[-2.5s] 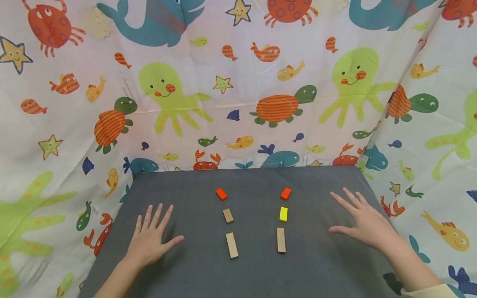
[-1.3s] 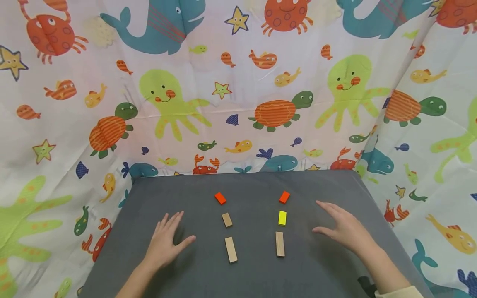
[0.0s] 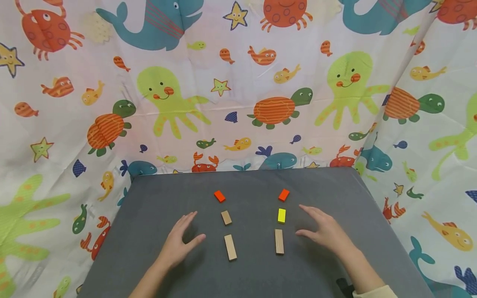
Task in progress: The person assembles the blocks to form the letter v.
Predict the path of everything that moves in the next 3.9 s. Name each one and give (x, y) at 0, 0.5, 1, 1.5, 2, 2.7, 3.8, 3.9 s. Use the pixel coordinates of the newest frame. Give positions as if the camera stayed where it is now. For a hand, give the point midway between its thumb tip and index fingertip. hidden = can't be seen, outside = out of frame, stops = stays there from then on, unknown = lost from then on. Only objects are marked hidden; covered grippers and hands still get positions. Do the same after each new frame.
long wooden block: (230, 248) (230, 248) (230, 248) (230, 248) (230, 248) (230, 246) (237, 242) (238, 242)
left hand: (204, 222) (210, 225) (217, 229) (226, 237) (233, 243) (233, 245) (241, 240) (241, 240)
right hand: (299, 219) (292, 222) (284, 227) (280, 232) (277, 236) stops

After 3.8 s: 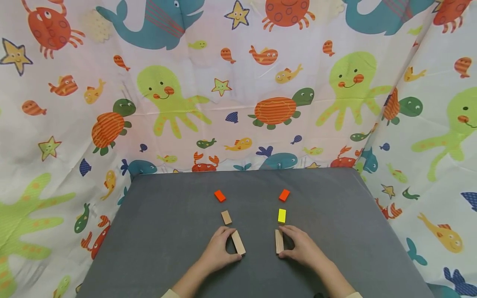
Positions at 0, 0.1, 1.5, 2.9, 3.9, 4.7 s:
long wooden block: (279, 242) (279, 242) (279, 242) (268, 237) (260, 239) (260, 239)
right hand: (280, 240) (279, 240) (279, 243) (268, 237) (261, 241) (261, 238)

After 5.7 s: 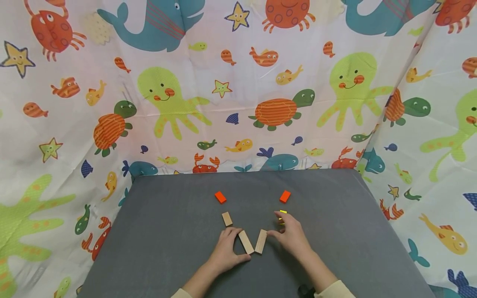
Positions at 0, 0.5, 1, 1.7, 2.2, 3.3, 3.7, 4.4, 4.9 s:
yellow block: (282, 214) (282, 214) (282, 214) (283, 217) (283, 217) (276, 218) (272, 220) (268, 221) (267, 222)
right hand: (272, 222) (280, 216) (284, 215) (283, 217) (283, 217) (277, 218) (272, 220) (269, 222) (268, 223)

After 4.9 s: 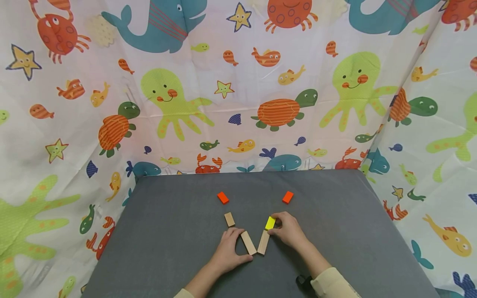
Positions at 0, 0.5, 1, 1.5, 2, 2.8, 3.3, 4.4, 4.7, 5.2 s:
right hand: (271, 223) (272, 222) (271, 222) (272, 220) (274, 216) (281, 205) (285, 200) (291, 195) stops

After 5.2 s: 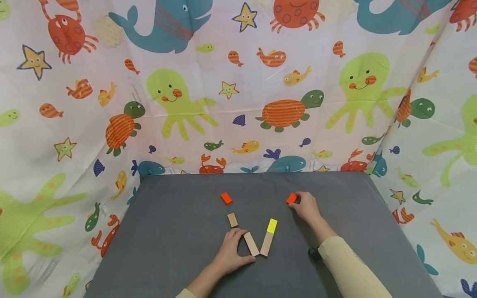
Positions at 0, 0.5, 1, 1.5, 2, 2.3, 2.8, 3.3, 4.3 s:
red block: (291, 198) (290, 200) (286, 202) (280, 205) (278, 207) (277, 209) (275, 212) stops
right hand: (294, 199) (292, 200) (287, 201) (282, 205) (280, 208) (279, 209) stops

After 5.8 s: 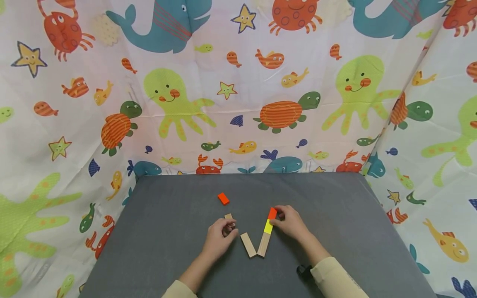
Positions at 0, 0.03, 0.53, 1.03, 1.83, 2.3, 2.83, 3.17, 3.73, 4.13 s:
short wooden block: (229, 218) (229, 218) (229, 218) (230, 220) (232, 222) (237, 222) (239, 224) stops
left hand: (239, 224) (238, 223) (230, 218) (231, 218) (235, 221) (239, 222) (241, 224) stops

